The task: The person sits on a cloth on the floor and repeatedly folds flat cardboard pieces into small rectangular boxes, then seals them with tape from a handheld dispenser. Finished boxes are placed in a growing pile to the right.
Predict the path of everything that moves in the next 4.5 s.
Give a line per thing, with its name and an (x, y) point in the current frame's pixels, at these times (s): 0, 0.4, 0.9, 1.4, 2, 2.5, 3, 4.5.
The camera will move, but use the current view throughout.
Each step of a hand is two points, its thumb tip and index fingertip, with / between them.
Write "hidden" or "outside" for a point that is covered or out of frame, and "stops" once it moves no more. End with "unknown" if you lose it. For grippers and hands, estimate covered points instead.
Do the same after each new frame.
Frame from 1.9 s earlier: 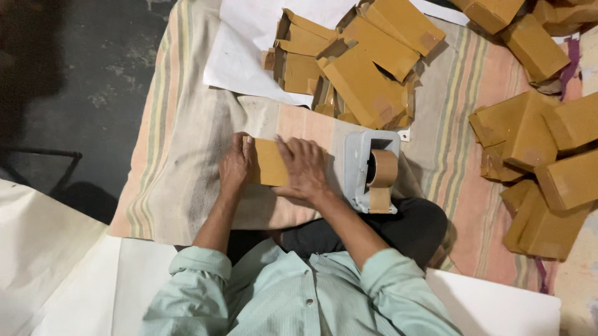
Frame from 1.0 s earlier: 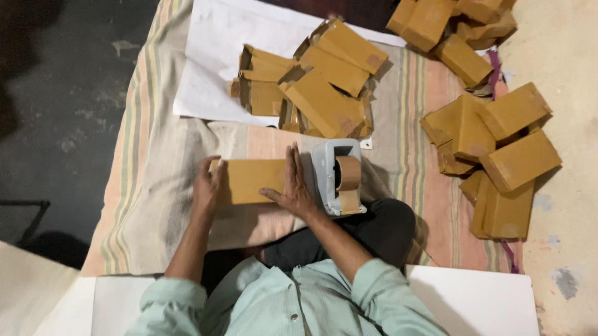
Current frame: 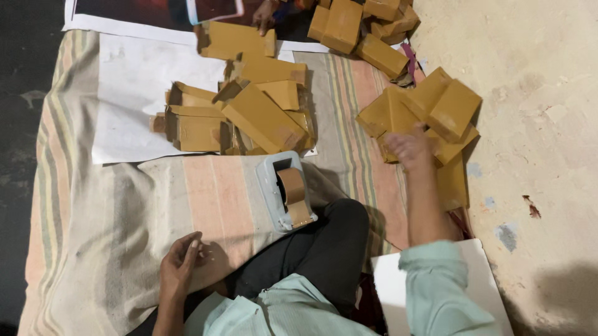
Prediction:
brown cardboard box with end flaps: (261, 118) (261, 118) (261, 118) (258, 120) (218, 231) (206, 250) (185, 246) (185, 249)
left hand: (196, 242)/(198, 235) (181, 246)/(187, 242) (177, 242)/(183, 243) (177, 242)/(184, 243) (164, 239)/(175, 225) (161, 244)/(161, 230) (151, 242)/(149, 235) (151, 244)/(148, 239)
right hand: (424, 126)/(410, 130) (249, 231)/(247, 233) (252, 134)/(256, 124) (256, 132)/(268, 109) (222, 241)/(224, 240) (236, 274)/(228, 260) (426, 208)/(445, 209) (338, 171)/(336, 162)

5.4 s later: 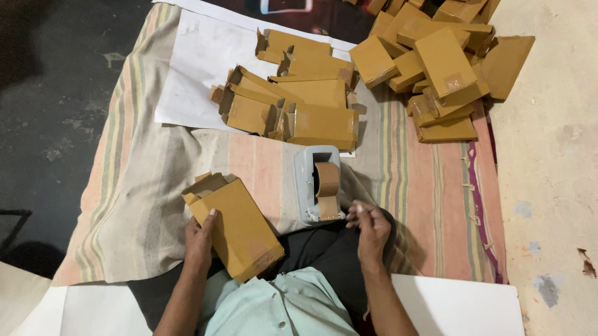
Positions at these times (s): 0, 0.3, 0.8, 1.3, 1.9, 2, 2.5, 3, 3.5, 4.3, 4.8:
brown cardboard box with end flaps: (236, 230) (239, 227) (237, 225) (234, 224) (241, 225) (241, 219) (243, 222) (239, 235) (237, 233) (256, 241) (261, 244)
taped brown cardboard box: (373, 62) (373, 62) (373, 62) (364, 67) (469, 117) (506, 77) (478, 79) stops
left hand: (214, 213)/(215, 210) (216, 212)/(217, 208) (219, 202)/(221, 201) (217, 201)/(219, 202) (223, 199)/(222, 200) (223, 197)/(222, 198) (222, 198)/(223, 198) (223, 214)/(202, 196) (254, 219)/(181, 194) (233, 208)/(238, 208) (236, 212)/(237, 199)
right hand: (361, 208)/(355, 205) (374, 177)/(370, 175) (371, 110)/(368, 118) (377, 88)/(378, 94) (477, 153)/(462, 149) (503, 123)/(484, 123) (336, 223)/(331, 226) (259, 255)/(262, 252) (258, 255)/(267, 224) (278, 200)/(270, 212) (276, 201)/(267, 200)

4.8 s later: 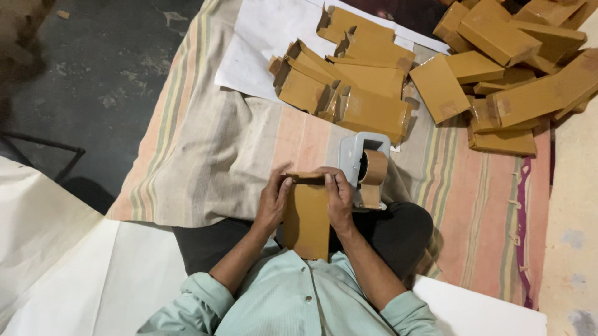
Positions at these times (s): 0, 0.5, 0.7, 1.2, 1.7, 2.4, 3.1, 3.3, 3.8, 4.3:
brown cardboard box with end flaps: (306, 217) (307, 221) (306, 215) (309, 228) (305, 230) (303, 231) (295, 220) (300, 221) (299, 225) (287, 219)
left hand: (287, 181)/(288, 169) (311, 200)/(308, 183) (310, 193)/(308, 178) (333, 215)/(354, 197) (330, 215)/(356, 199) (327, 211)/(352, 186) (304, 221)/(294, 193) (306, 225)/(300, 199) (300, 235)/(312, 209) (280, 232)/(294, 193)
right hand: (327, 177)/(318, 175) (319, 195)/(318, 186) (356, 209)/(359, 200) (366, 188)/(361, 197) (373, 210)/(371, 217) (335, 242)/(344, 248) (320, 209)/(314, 216) (312, 210)/(316, 227) (307, 218)/(310, 236) (289, 229)/(293, 234)

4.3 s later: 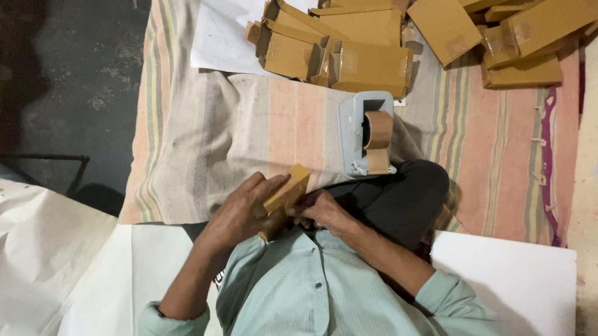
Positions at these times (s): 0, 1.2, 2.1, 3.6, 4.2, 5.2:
brown cardboard box with end flaps: (283, 201) (278, 204) (274, 210) (272, 140) (276, 142) (265, 142)
left hand: (275, 216)/(284, 174) (283, 193)/(267, 165) (282, 202)/(275, 156) (308, 167)/(302, 103) (305, 167)/(302, 107) (305, 164)/(293, 97)
right hand: (289, 210)/(295, 213) (268, 189)/(288, 152) (271, 185)/(265, 181) (304, 150)/(312, 127) (309, 147)/(327, 120) (314, 136)/(307, 128)

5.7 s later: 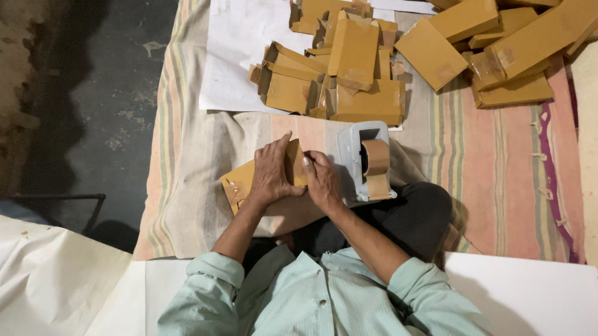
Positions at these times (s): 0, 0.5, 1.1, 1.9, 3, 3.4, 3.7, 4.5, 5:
brown cardboard box with end flaps: (264, 176) (264, 180) (263, 182) (278, 165) (288, 157) stops
left hand: (303, 193)/(288, 133) (305, 196)/(287, 135) (307, 201)/(280, 139) (254, 170)/(228, 154) (292, 193)/(267, 141) (291, 189)/(265, 130) (273, 190)/(269, 137) (260, 144)/(253, 156) (317, 191)/(293, 151)
right hand: (306, 160)/(304, 158) (305, 166)/(305, 156) (302, 166)/(299, 165) (309, 165)/(318, 146) (291, 186)/(312, 140) (292, 186)/(312, 142) (293, 188)/(312, 145) (306, 129)/(313, 135) (312, 131)/(315, 128)

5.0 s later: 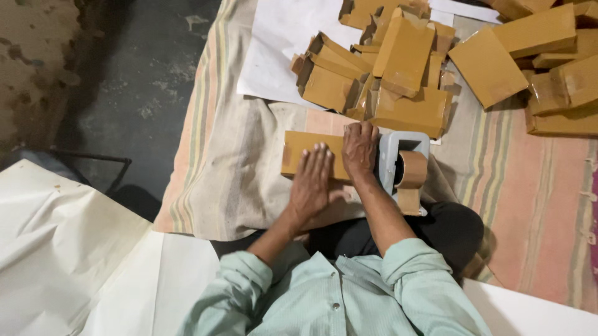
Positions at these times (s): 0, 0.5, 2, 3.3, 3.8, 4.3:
left hand: (343, 193)/(324, 150) (318, 170)/(287, 137) (304, 190)/(299, 139) (305, 188)/(300, 135) (307, 182)/(322, 154) (326, 158)/(335, 120)
right hand: (346, 131)/(350, 129) (345, 130)/(350, 130) (311, 193)/(318, 133) (325, 183)/(333, 136) (323, 185)/(338, 133) (319, 183)/(339, 133)

